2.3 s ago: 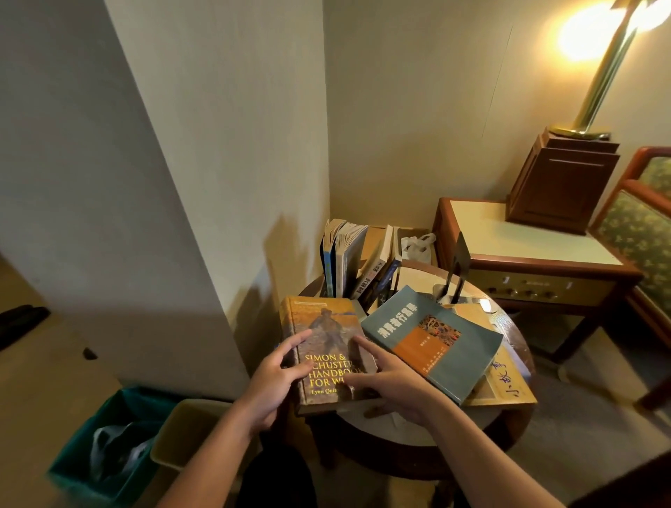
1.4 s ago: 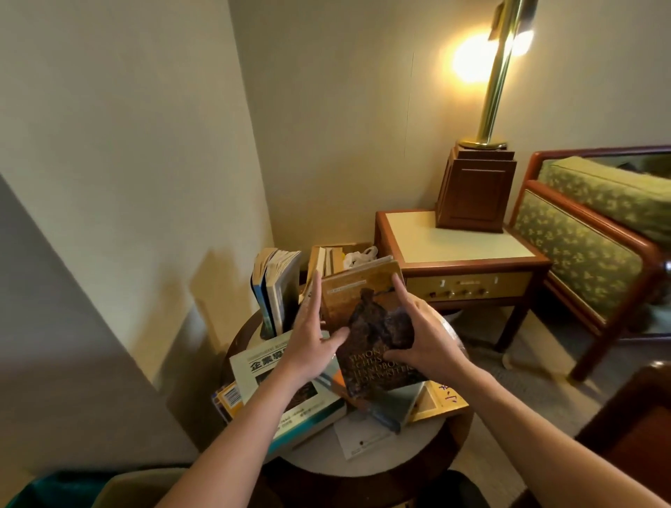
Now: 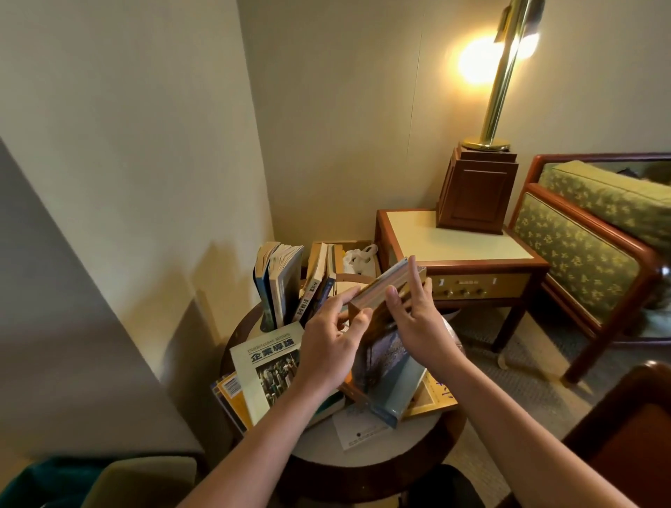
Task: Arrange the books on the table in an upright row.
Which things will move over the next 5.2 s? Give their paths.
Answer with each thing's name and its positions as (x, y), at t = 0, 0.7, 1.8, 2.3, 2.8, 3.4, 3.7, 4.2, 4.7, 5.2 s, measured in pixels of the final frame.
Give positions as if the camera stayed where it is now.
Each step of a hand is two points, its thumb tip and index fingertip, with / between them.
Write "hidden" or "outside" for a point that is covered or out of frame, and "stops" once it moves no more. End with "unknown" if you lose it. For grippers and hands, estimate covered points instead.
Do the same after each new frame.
brown Simon & Schuster handbook: (380, 325) (449, 350) (328, 263) (283, 257) (265, 255) (262, 256) (254, 258) (252, 251) (280, 276) (280, 276)
thick gray-blue and orange book: (393, 385) (393, 385) (393, 385) (393, 385) (393, 385) (393, 385) (393, 385) (393, 385) (393, 385) (350, 359)
yellow book with pale lettered spine: (312, 283) (312, 283) (318, 255) (290, 252) (277, 249) (269, 252) stops
thin dark-spined book: (324, 288) (324, 288) (331, 263) (301, 256) (291, 254) (287, 266) stops
left hand: (366, 309)/(358, 283) (429, 336)/(429, 310) (332, 281)/(322, 260) (293, 275)/(292, 262) (282, 277)/(281, 258) (284, 276)/(284, 257) (286, 273)/(284, 260) (287, 291)/(280, 258) (295, 326)/(289, 290) (334, 395)/(317, 367)
right hand: (386, 286)/(413, 248) (429, 300)/(428, 279) (375, 266)/(365, 238) (342, 258)/(329, 239) (313, 236)/(305, 224) (296, 246)/(291, 232) (283, 255)/(284, 250) (290, 270)/(296, 248) (302, 312)/(301, 279) (373, 366)/(379, 332)

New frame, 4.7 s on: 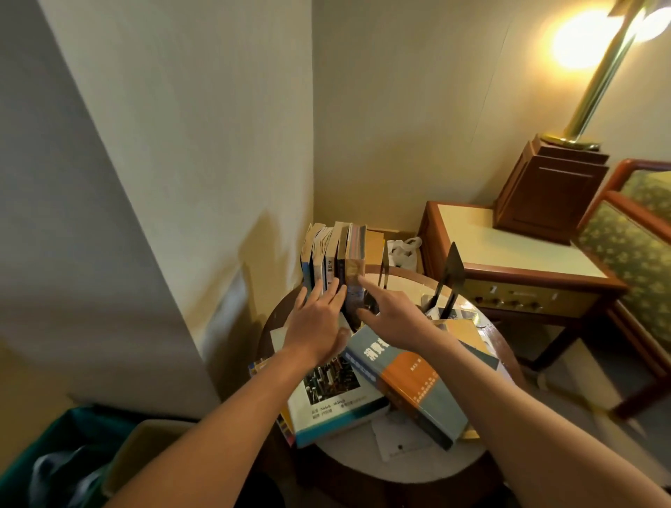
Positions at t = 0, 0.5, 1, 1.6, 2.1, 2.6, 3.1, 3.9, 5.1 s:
thick gray-blue and orange book: (411, 379) (412, 368) (414, 378) (412, 393) (414, 383) (345, 336) (337, 347) (362, 361) (431, 301)
left hand: (347, 322)/(344, 281) (383, 404)/(364, 367) (413, 404)/(384, 369) (404, 406)/(392, 375) (383, 431)/(379, 359) (321, 329)/(298, 265) (305, 315)/(310, 307) (371, 371)/(389, 350) (384, 313)/(380, 288)
right hand: (358, 308)/(359, 271) (428, 378)/(435, 340) (440, 398)/(450, 356) (439, 415)/(441, 380) (429, 388)/(450, 324) (362, 344)/(408, 265) (344, 313)/(369, 255) (381, 318)/(393, 285) (469, 278)/(461, 241)

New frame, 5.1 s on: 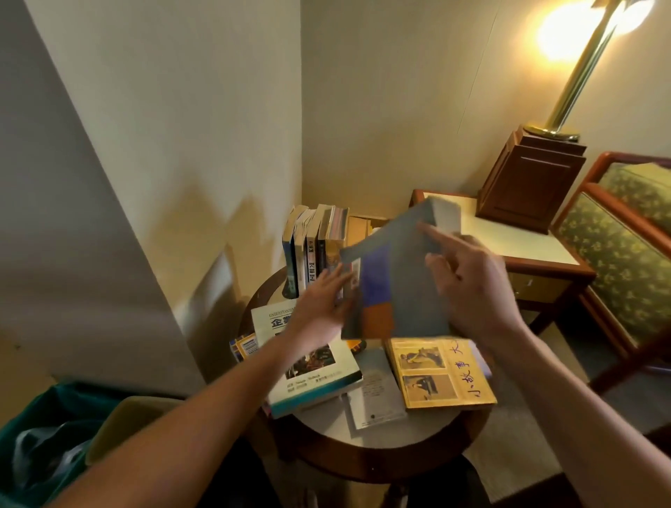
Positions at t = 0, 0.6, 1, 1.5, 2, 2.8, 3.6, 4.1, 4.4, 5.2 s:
thick gray-blue and orange book: (398, 274) (382, 194) (369, 204) (354, 243) (351, 252) stops
white and teal book with city photo: (306, 361) (306, 361) (306, 361) (306, 361) (306, 361) (301, 351) (298, 354) (295, 366) (300, 385) (302, 344)
left hand: (357, 289)/(356, 266) (328, 263)/(331, 227) (336, 261)/(339, 229) (332, 263)/(337, 231) (332, 264)/(340, 228) (301, 368)/(285, 329) (283, 393)/(282, 361) (270, 381)/(273, 363) (290, 378)/(282, 349) (278, 333)/(264, 266)
right hand: (434, 252)/(428, 218) (405, 179)/(400, 151) (384, 181)/(380, 155) (356, 209)/(352, 191) (349, 215)/(348, 215) (332, 352)/(349, 312) (315, 379)/(334, 344) (321, 377)/(325, 357) (324, 407)/(322, 383) (323, 336)/(331, 270)

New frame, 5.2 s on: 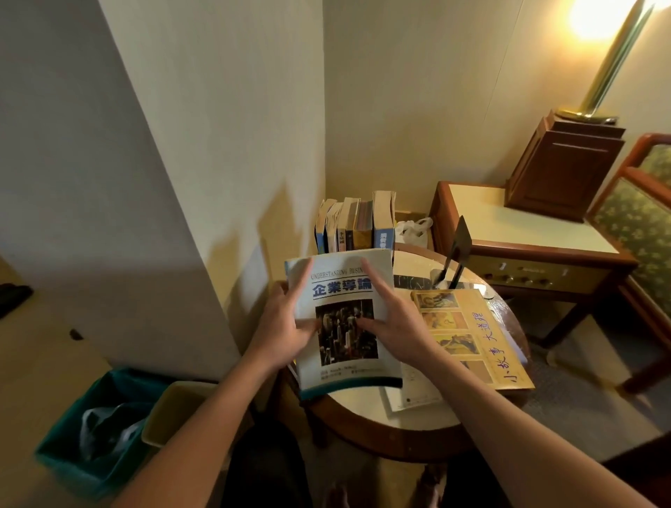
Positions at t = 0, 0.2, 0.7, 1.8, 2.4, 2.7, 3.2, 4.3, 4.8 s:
white and teal book with city photo: (345, 325) (334, 304) (334, 294) (420, 325) (442, 246) (418, 239) (405, 247) stops
left hand: (319, 317)/(306, 254) (308, 290)/(304, 241) (311, 284)/(317, 265) (376, 340)/(361, 325) (365, 337)/(348, 310) stops
right hand: (361, 320)/(368, 257) (350, 300)/(355, 235) (340, 268)/(358, 238) (445, 320)/(453, 282) (467, 237)/(473, 203) (430, 230)/(433, 202) (406, 234)/(415, 203) (392, 259)/(399, 205) (404, 273)/(429, 226)

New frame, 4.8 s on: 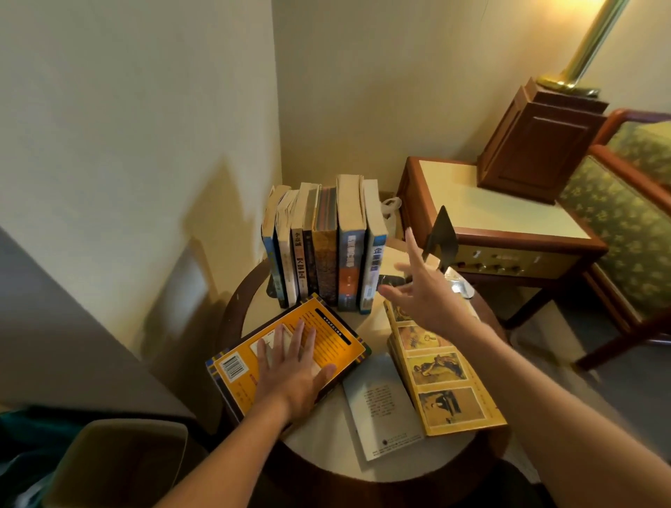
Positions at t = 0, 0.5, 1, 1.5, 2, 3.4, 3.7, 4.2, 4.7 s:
yellow book with four pictures: (442, 367) (444, 361) (456, 383) (445, 417) (366, 405) (460, 349) (445, 342) (410, 355) (413, 351)
left hand: (331, 362)/(310, 323) (395, 418)/(391, 364) (441, 432)/(445, 393) (414, 459)/(435, 407) (317, 343)/(295, 296) (313, 376)/(300, 340) (336, 347)/(319, 319) (361, 341)/(356, 297) (420, 325)/(386, 269)
right hand: (379, 288)/(410, 226) (451, 388)/(475, 353) (462, 416)/(476, 380) (465, 432)/(477, 367) (423, 441)/(429, 361) (515, 341)/(526, 284) (513, 330)/(521, 283) (453, 362)/(454, 328) (421, 342)/(419, 304)

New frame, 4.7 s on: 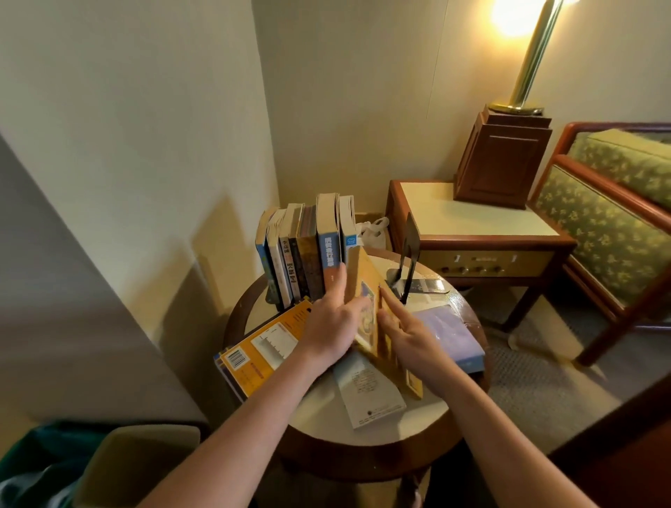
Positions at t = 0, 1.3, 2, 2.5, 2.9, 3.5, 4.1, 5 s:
yellow book with four pictures: (377, 319) (433, 281) (369, 245) (356, 248) stops
orange book with barcode: (273, 348) (273, 348) (273, 348) (273, 348) (273, 348) (276, 355) (272, 355) (331, 353)
left hand: (371, 289)/(348, 254) (327, 324)/(316, 301) (311, 338)/(301, 313) (309, 335)/(301, 312) (309, 334)/(301, 312) (257, 371)/(234, 355) (246, 367)/(228, 346) (338, 363)/(312, 334)
right hand: (379, 308)/(380, 282) (463, 261)/(450, 228) (373, 223)/(361, 210) (349, 214)/(349, 203) (349, 232)/(365, 207) (324, 340)/(327, 326) (293, 359)/(311, 315) (368, 340)/(363, 307)

